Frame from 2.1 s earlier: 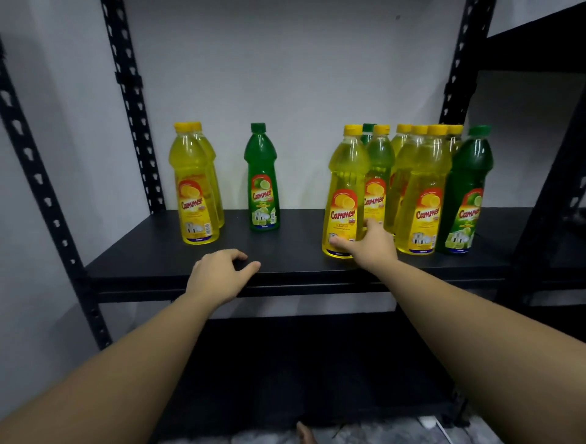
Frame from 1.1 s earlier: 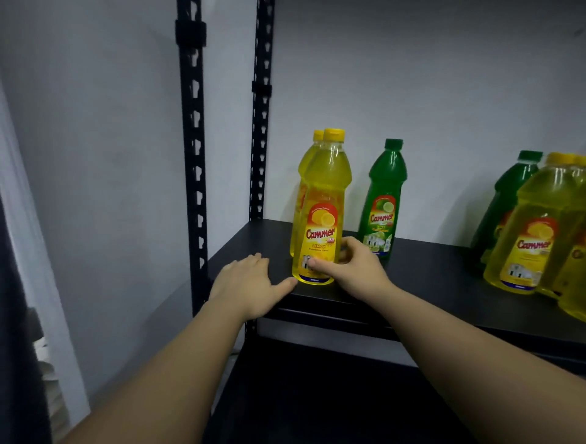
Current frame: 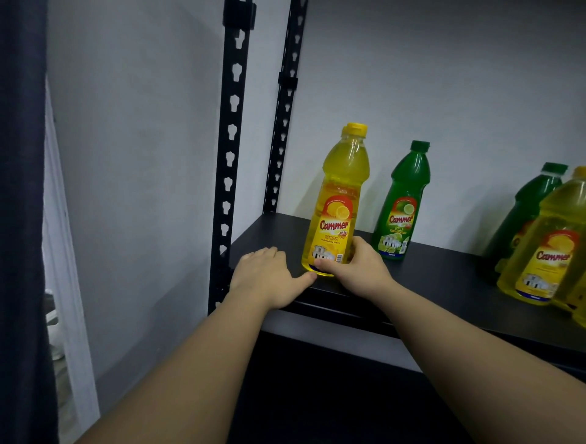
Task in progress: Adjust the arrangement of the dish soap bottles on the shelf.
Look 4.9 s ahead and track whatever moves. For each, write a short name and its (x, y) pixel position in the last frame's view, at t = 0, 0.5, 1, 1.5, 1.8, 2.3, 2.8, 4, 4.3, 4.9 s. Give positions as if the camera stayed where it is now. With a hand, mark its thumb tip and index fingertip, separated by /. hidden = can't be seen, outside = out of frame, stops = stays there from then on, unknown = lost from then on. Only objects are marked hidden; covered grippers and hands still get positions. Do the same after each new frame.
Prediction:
green dish soap bottle: (405, 201) (405, 201) (405, 201) (405, 201) (405, 201) (405, 201) (411, 199) (421, 203) stops
left hand: (315, 272)/(282, 250) (316, 272)/(281, 253) (317, 270)/(282, 249) (328, 279)/(307, 278) (362, 290)/(347, 296) (404, 285)/(381, 266) (400, 255)/(372, 230) (417, 275)/(390, 256) (454, 297)/(427, 284) (460, 301)/(433, 288)
right hand: (314, 262)/(334, 244) (314, 260)/(334, 243) (329, 278)/(356, 247) (429, 304)/(438, 304) (461, 313)/(464, 316) (448, 301)/(450, 296) (449, 300)/(450, 296) (460, 303)/(461, 297) (533, 323)/(536, 326) outside

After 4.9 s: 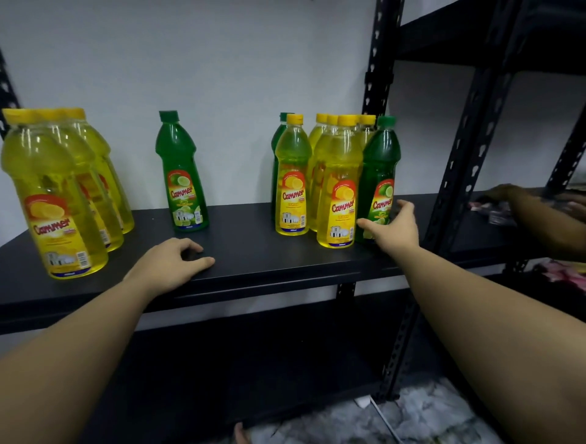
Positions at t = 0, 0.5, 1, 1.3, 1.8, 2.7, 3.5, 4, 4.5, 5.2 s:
dark green dish soap bottle: (379, 179) (388, 183) (368, 192) (322, 193) (250, 189) (172, 184) (175, 180) (175, 180) (170, 178) (170, 178)
left hand: (214, 257)/(202, 251) (214, 257)/(202, 252) (214, 256)/(202, 251) (214, 255)/(202, 251) (213, 257)/(200, 248) (172, 235)/(158, 215) (175, 236)/(161, 220) (174, 236)/(163, 220) (176, 245)/(157, 232) (250, 248)/(240, 230)
right hand: (361, 221)/(396, 204) (366, 225)/(395, 209) (344, 235)/(378, 218) (300, 239)/(333, 222) (229, 237)/(265, 219) (175, 236)/(193, 223) (181, 230)/(199, 214) (181, 231)/(195, 215) (195, 245)/(221, 223) (265, 267)/(285, 240)

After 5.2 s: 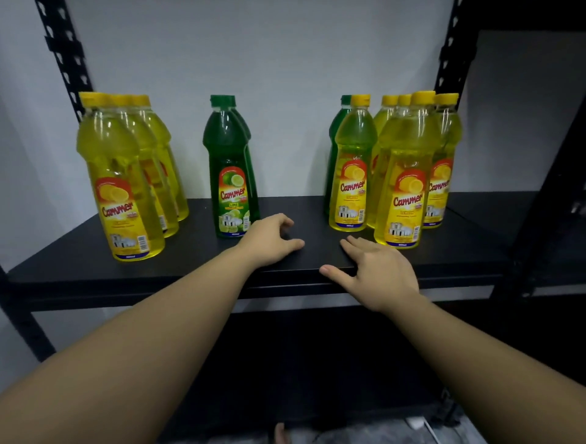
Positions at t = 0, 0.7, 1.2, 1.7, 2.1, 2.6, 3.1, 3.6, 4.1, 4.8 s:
green dish soap bottle: (335, 156) (334, 154) (323, 153) (303, 169) (287, 175) (233, 176) (219, 176) stops
left hand: (304, 242)/(292, 223) (335, 204)/(325, 182) (324, 203)/(309, 185) (300, 226)/(282, 200) (283, 236)/(266, 208) (234, 242)/(223, 220) (216, 242)/(209, 222) (215, 238)/(209, 214) (214, 238)/(202, 214) (291, 259)/(285, 242)
right hand: (322, 264)/(342, 236) (323, 264)/(347, 248) (322, 265)/(345, 244) (327, 255)/(343, 237) (312, 250)/(335, 230) (239, 240)/(258, 220) (221, 242)/(244, 227) (224, 239)/(240, 223) (224, 244)/(245, 222) (336, 258)/(357, 252)

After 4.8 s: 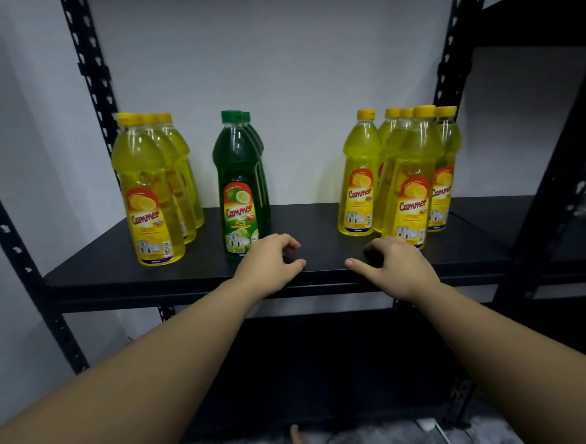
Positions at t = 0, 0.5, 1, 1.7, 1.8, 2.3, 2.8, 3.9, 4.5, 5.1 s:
yellow dish soap bottle: (360, 174) (360, 171) (339, 167) (331, 168) (331, 168) (331, 168) (328, 168) hidden hidden hidden
yellow dish soap bottle: (414, 179) (414, 179) (414, 179) (414, 179) (414, 179) (400, 178) (363, 177) (337, 175) stops
yellow dish soap bottle: (391, 172) (391, 172) (391, 172) (391, 172) (391, 172) (391, 172) (391, 172) (391, 172) (400, 171) (374, 181)
left hand: (305, 261)/(298, 246) (364, 232)/(336, 201) (343, 220)/(326, 203) (334, 219)/(321, 206) (335, 219)/(319, 204) (333, 215)/(317, 197) (327, 208)/(304, 196) (336, 220)/(326, 207) (337, 219)/(325, 207) (329, 216)/(320, 204)
right hand: (347, 259)/(366, 254) (354, 262)/(371, 254) (354, 263)/(370, 252) (367, 249)/(373, 249) (382, 237)/(396, 238) (383, 219)/(406, 210) (350, 228)/(371, 209) (330, 228)/(346, 212) (374, 207)/(413, 197) (361, 223)/(379, 205)

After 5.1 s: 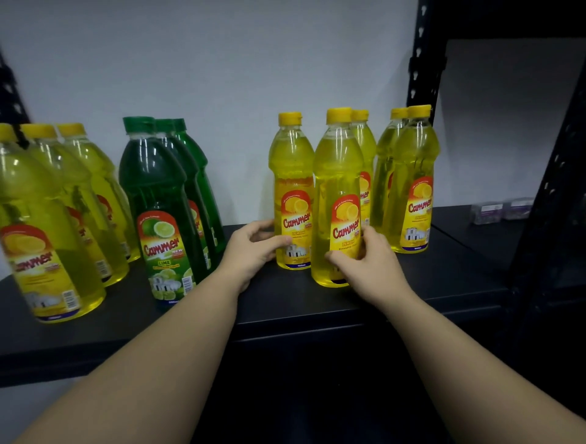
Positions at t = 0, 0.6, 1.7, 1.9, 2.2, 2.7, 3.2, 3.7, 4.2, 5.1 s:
yellow dish soap bottle: (293, 192) (284, 184) stops
yellow dish soap bottle: (337, 199) (304, 206) (301, 203) (300, 204) (299, 204) (299, 204) (301, 197) stops
yellow dish soap bottle: (414, 181) (414, 181) (414, 181) (414, 181) (414, 181) (414, 181) (414, 181) (414, 181) (417, 179) (449, 187)
left hand: (289, 241)/(279, 226) (307, 267)/(290, 244) (302, 271)/(284, 248) (302, 272)/(284, 249) (298, 270)/(285, 248) (297, 269)/(285, 248) (303, 268)/(270, 255) (394, 276)/(377, 259) (396, 274)/(374, 263) (385, 250)/(344, 228)
right hand: (324, 251)/(347, 226) (308, 272)/(321, 243) (304, 273)/(314, 251) (304, 274)/(313, 255) (303, 273)/(312, 253) (303, 273)/(311, 252) (348, 276)/(363, 258) (403, 255)/(427, 250) (387, 235)/(424, 219) (415, 253)/(460, 243)

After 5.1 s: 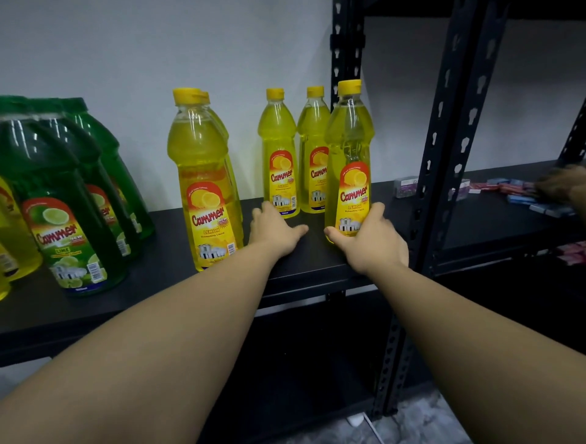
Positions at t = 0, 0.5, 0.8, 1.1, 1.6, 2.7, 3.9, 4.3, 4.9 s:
yellow dish soap bottle: (279, 154) (279, 153) (294, 158) (308, 159) (314, 159) (324, 155) stops
yellow dish soap bottle: (314, 151) (314, 151) (314, 151) (314, 151) hidden (311, 148) (299, 152) (300, 147) (300, 147)
left hand: (306, 226)/(270, 207) (295, 200)/(262, 190) (309, 210)/(277, 196) (317, 213)/(291, 198) (304, 206)/(296, 198) (321, 201)/(305, 186) (299, 200)/(282, 189) (316, 198)/(304, 189) (322, 205)/(307, 191)

